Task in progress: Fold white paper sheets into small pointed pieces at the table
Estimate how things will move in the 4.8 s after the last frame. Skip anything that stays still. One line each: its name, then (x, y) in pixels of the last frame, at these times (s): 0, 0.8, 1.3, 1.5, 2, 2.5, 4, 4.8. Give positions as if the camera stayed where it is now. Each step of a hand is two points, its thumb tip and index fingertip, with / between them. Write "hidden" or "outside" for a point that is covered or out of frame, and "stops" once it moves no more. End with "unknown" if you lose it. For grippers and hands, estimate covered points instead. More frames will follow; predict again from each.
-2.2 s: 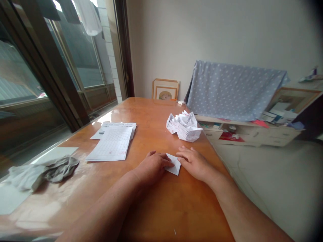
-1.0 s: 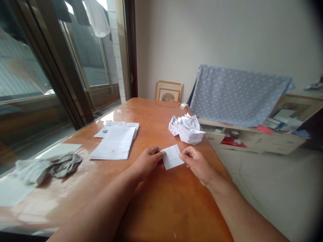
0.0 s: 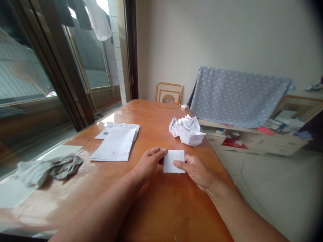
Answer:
folded white paper: (174, 161) (173, 162) (172, 173) (170, 174) (171, 175) (170, 171) stops
left hand: (168, 149)/(165, 158) (173, 155)/(170, 157) (169, 165)/(169, 159) (162, 166)/(167, 161) (161, 181)/(168, 176) (165, 173)/(166, 176) (162, 169)/(160, 172) (162, 168)/(156, 171)
right hand: (175, 162)/(170, 159) (181, 154)/(181, 161) (178, 166)/(174, 166) (177, 170)/(172, 170) (178, 169)/(173, 170) (174, 176)/(174, 173) (178, 167)/(182, 171) (177, 166)/(182, 171)

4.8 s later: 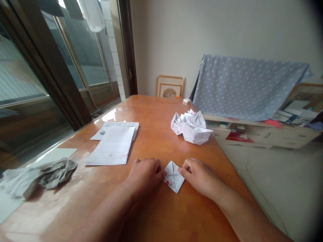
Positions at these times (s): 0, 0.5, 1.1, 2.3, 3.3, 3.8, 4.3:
left hand: (164, 172)/(158, 175) (165, 172)/(160, 177) (164, 170)/(159, 176) (167, 178)/(171, 182) (160, 174)/(171, 171) (159, 176)/(169, 173) (160, 179)/(169, 172)
right hand: (181, 169)/(187, 174) (181, 169)/(187, 174) (181, 169)/(188, 174) (183, 170)/(191, 173) (178, 184)/(176, 184) (177, 186)/(175, 185) (169, 194)/(169, 185)

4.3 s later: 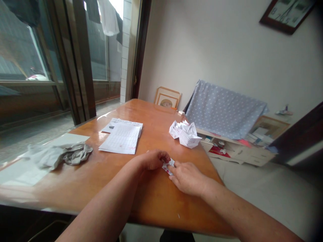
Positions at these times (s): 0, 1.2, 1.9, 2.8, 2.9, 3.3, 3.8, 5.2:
folded white paper: (169, 167) (170, 166) (173, 168) (172, 165) (172, 163) (175, 154) (176, 149) (175, 165)
left hand: (162, 167)/(169, 163) (164, 166)/(169, 163) (161, 165)/(169, 167) (164, 164)/(170, 155) (165, 164)/(172, 153) (171, 155)/(171, 155) (173, 155)/(172, 153) (168, 166)/(166, 169)
right hand: (171, 175)/(170, 171) (171, 171)/(168, 168) (185, 172)/(180, 166) (182, 166)/(182, 169) (182, 164)/(183, 167) (180, 160)/(178, 157) (177, 157)/(176, 155) (181, 167)/(182, 172)

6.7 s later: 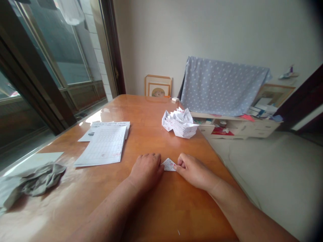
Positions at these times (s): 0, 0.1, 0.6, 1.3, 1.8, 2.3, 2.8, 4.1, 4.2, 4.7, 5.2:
left hand: (162, 166)/(159, 166) (162, 165)/(162, 166) (158, 164)/(155, 168) (167, 167)/(172, 169) (170, 168)/(174, 169) (170, 168)/(172, 169) (170, 168)/(171, 169) (164, 171)/(171, 169) (162, 171)/(171, 170) (156, 170)/(167, 169) (158, 171)/(167, 169)
right hand: (176, 166)/(181, 167) (176, 166)/(181, 167) (176, 166)/(181, 167) (176, 166)/(181, 167) (177, 166)/(180, 168) (184, 175)/(177, 171) (184, 182)/(178, 169) (180, 177)/(171, 173) (180, 177)/(171, 173) stops

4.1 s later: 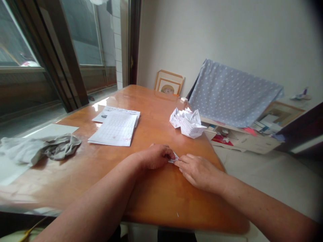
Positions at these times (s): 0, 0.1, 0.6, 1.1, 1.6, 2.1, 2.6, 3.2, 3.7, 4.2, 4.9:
folded white paper: (174, 159) (173, 159) (172, 158) (171, 158) (171, 158) (169, 158) (169, 158) (166, 158) (165, 158) (168, 158) (176, 159)
left hand: (169, 161)/(175, 161) (167, 161)/(175, 162) (162, 159)/(171, 161) (163, 160)/(172, 160) (163, 161)/(172, 161) (162, 160)/(172, 160) (162, 160)/(173, 154) (163, 161)/(171, 149) (163, 158)/(171, 150) stops
right hand: (183, 170)/(175, 165) (183, 170)/(175, 165) (182, 170)/(174, 166) (182, 170)/(172, 165) (180, 170)/(173, 166) (178, 169)/(172, 165) (177, 169)/(171, 165) (176, 169)/(167, 163) (174, 168)/(165, 162) (172, 168)/(161, 162) (184, 151)/(185, 156)

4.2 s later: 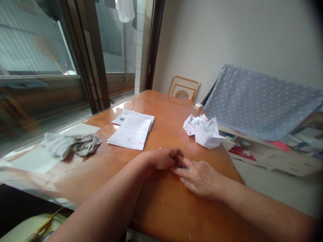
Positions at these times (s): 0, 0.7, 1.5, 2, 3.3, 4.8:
folded white paper: (181, 167) (189, 170) (190, 170) (192, 163) (192, 164) (194, 159)
left hand: (175, 167)/(184, 160) (175, 166)/(185, 162) (180, 170)/(186, 166) (185, 165)/(188, 165) (189, 161)/(188, 165) (177, 153)/(179, 157)
right hand: (185, 179)/(174, 171) (199, 162)/(200, 167) (194, 165)/(192, 166) (197, 166)/(192, 165) (200, 163)/(199, 168) (209, 155)/(205, 160)

